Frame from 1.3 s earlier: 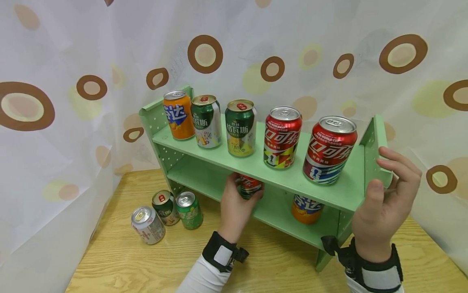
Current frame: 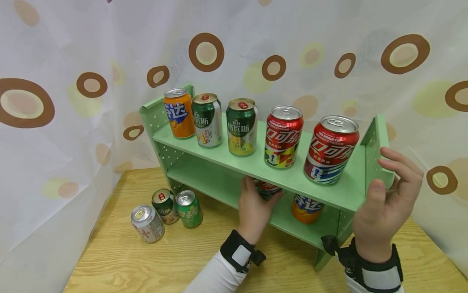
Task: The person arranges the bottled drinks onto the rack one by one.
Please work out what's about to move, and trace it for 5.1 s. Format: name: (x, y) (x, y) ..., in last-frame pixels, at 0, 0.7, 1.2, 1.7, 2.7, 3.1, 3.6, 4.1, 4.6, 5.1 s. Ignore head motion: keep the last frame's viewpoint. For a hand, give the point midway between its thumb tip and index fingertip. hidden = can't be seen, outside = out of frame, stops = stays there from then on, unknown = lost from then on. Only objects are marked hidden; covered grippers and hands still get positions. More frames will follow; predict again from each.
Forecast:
bright green Sprite can: (188, 208) (188, 208) (188, 208) (188, 208) (191, 206) (191, 206) (191, 206) (189, 205) (188, 198) (192, 190)
left hand: (273, 181) (273, 182) (240, 179) (202, 182) (199, 193) (199, 194) (199, 195) (198, 193) (196, 184) (201, 178)

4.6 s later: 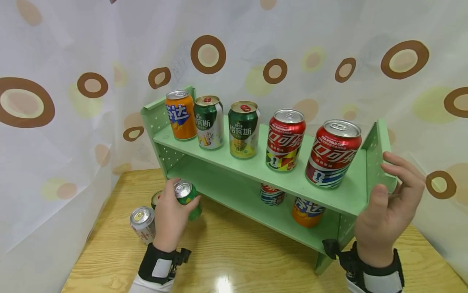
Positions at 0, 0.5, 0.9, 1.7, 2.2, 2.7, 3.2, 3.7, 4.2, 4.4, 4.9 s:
bright green Sprite can: (189, 200) (193, 192) (198, 187) (209, 181) (212, 180) (216, 177) stops
left hand: (197, 186) (202, 180) (207, 175) (218, 170) (220, 167) (224, 162) (224, 161) (220, 173) stops

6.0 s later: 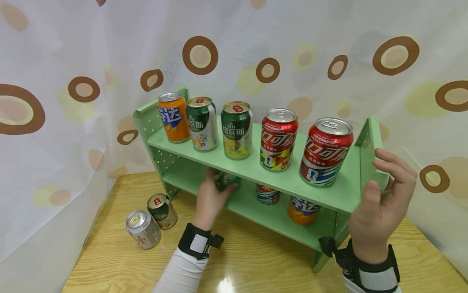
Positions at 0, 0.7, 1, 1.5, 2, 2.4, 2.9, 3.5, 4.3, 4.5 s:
bright green Sprite can: (227, 181) (235, 183) stops
left hand: (233, 174) (240, 176) (240, 177) (217, 182) (171, 188) (153, 199) (150, 209) (152, 218) (152, 220) unknown

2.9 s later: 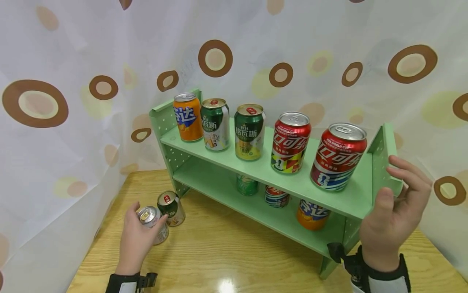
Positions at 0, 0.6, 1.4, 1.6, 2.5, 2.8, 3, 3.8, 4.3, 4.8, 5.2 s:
silver Diet Coke can: (153, 223) (152, 223) (151, 223) (150, 223) (149, 223) (146, 220) (142, 216) (153, 193) (171, 184) (194, 181) (203, 180)
left hand: (160, 206) (161, 215) (161, 217) unknown

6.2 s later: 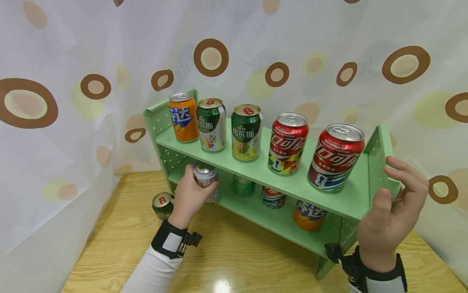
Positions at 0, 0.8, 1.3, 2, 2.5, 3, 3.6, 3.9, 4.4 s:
silver Diet Coke can: (207, 180) (213, 176) (215, 174) stops
left hand: (216, 174) (220, 164) (223, 162) (227, 162) (227, 160) (211, 163) (182, 176) (170, 186) (168, 196)

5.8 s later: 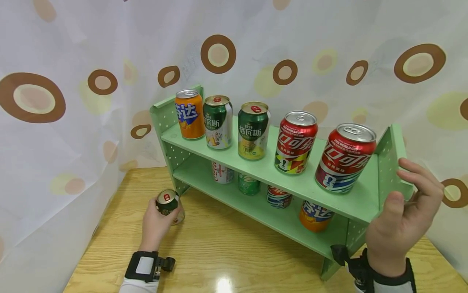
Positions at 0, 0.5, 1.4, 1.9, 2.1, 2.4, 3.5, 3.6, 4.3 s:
dark green kvass can with gold top: (170, 206) (167, 198) (180, 176) (187, 172) (189, 171) (191, 171) (193, 166) (194, 166) (197, 163)
left hand: (177, 200) (175, 193) (188, 173) (195, 168) (197, 168) (197, 166) (200, 158) (200, 157) (203, 152)

